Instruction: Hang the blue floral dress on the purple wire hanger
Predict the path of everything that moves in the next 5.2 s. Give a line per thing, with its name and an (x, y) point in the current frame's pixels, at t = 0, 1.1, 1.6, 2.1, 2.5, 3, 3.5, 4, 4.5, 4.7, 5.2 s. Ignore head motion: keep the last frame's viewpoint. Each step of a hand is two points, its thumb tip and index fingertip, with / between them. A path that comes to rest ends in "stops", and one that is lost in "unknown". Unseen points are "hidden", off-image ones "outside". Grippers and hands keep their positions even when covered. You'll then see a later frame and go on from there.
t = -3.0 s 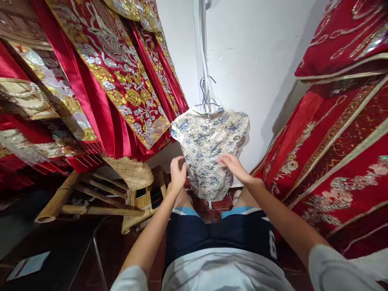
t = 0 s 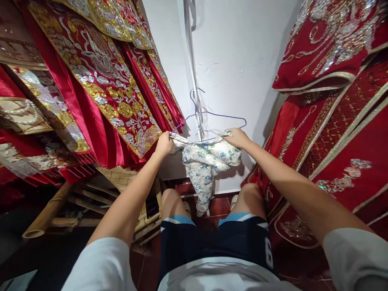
blue floral dress: (204, 166) (207, 163) (206, 163) (206, 168) (205, 154) (188, 185) (162, 229) (209, 172) (194, 162) (197, 166) (197, 169)
purple wire hanger: (203, 124) (202, 119) (197, 117) (196, 118) (186, 116) (177, 146) (165, 187) (213, 125) (193, 113) (194, 119) (195, 108)
left hand: (170, 138)/(174, 138) (167, 126)/(169, 127) (161, 126)/(160, 131) (165, 142)/(164, 145) (164, 144)/(163, 144) unknown
right hand: (221, 136)/(226, 140) (237, 128)/(240, 129) unknown

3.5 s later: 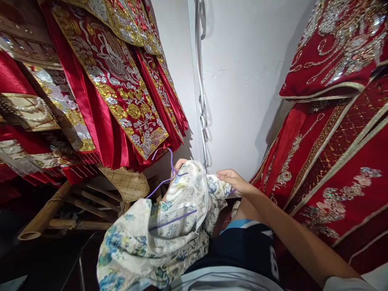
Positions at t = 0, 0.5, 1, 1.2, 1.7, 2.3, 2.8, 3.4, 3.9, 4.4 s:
blue floral dress: (167, 234) (215, 176) (199, 165) (202, 169) (201, 173) (193, 166) (204, 164) (203, 163) (203, 149) (202, 151)
purple wire hanger: (173, 190) (222, 129) (201, 116) (202, 123) (203, 112) stops
left hand: (188, 165)/(187, 166) (166, 162)/(182, 162) (177, 166)/(175, 160) (181, 177)/(178, 171) (195, 189)/(192, 183) (190, 190)/(185, 186) (209, 180)/(209, 184) (209, 187)/(210, 187) (208, 124)/(208, 126) unknown
right hand: (216, 175)/(218, 184) (259, 139)/(254, 142) (235, 120)/(233, 124) (237, 127)/(236, 133) (253, 145)/(249, 150) (204, 173)/(209, 178) (205, 168)/(209, 173) (210, 124)/(212, 127) (207, 123)/(210, 129) (211, 158)/(214, 163)

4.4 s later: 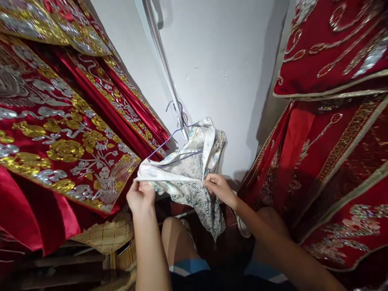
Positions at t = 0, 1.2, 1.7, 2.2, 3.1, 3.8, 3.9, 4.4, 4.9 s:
blue floral dress: (191, 176) (212, 215) (206, 196) (207, 195) (181, 182) (187, 185) (186, 186) (187, 177) (196, 173)
right hand: (204, 183)/(209, 188) (218, 208)/(223, 209) (208, 169)/(206, 182) (217, 167)/(229, 169) (203, 150)/(212, 155) (207, 155)/(217, 159) (205, 155)/(217, 158) (202, 157)/(205, 160) (226, 142)/(229, 129)

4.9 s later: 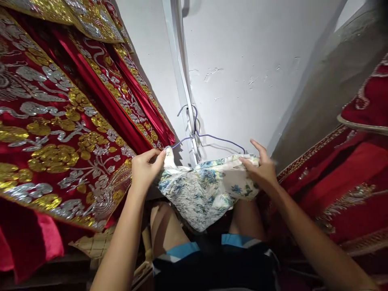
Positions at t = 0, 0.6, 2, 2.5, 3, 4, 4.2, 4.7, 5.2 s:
blue floral dress: (203, 190) (204, 190) hidden hidden (183, 198) (203, 187) (194, 189) (192, 194) (194, 194)
purple wire hanger: (203, 148) (198, 150) hidden hidden (189, 159) stops
left hand: (165, 153)/(163, 159) (163, 156)/(159, 165) unknown
right hand: (241, 157)/(247, 142) (238, 149)/(236, 150) unknown

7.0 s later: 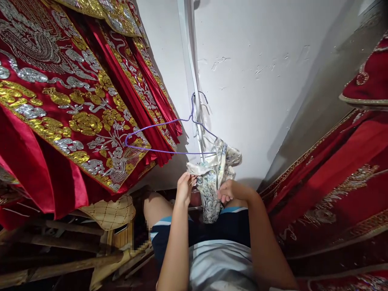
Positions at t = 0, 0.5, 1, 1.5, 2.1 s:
blue floral dress: (212, 178) (212, 205) (197, 190) (203, 181) (195, 183)
left hand: (191, 171)/(190, 174) (208, 176)/(211, 169) (176, 197)/(171, 201) (171, 170)/(167, 178) (157, 171)/(154, 174)
right hand: (217, 192)/(222, 200) (204, 196)/(201, 193) (213, 155)/(202, 145) (225, 155)/(221, 156) (219, 156)/(216, 158)

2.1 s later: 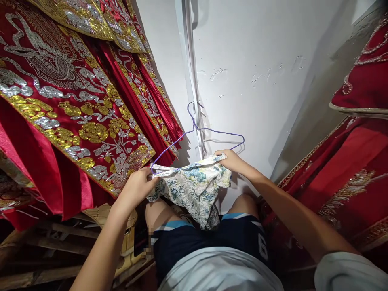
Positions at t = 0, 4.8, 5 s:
blue floral dress: (194, 188) (193, 173) (193, 174)
left hand: (157, 176)/(155, 179) (206, 203)/(207, 202) (200, 204)/(197, 197)
right hand: (218, 162)/(215, 163) (208, 189)/(210, 192) (212, 186)/(214, 187)

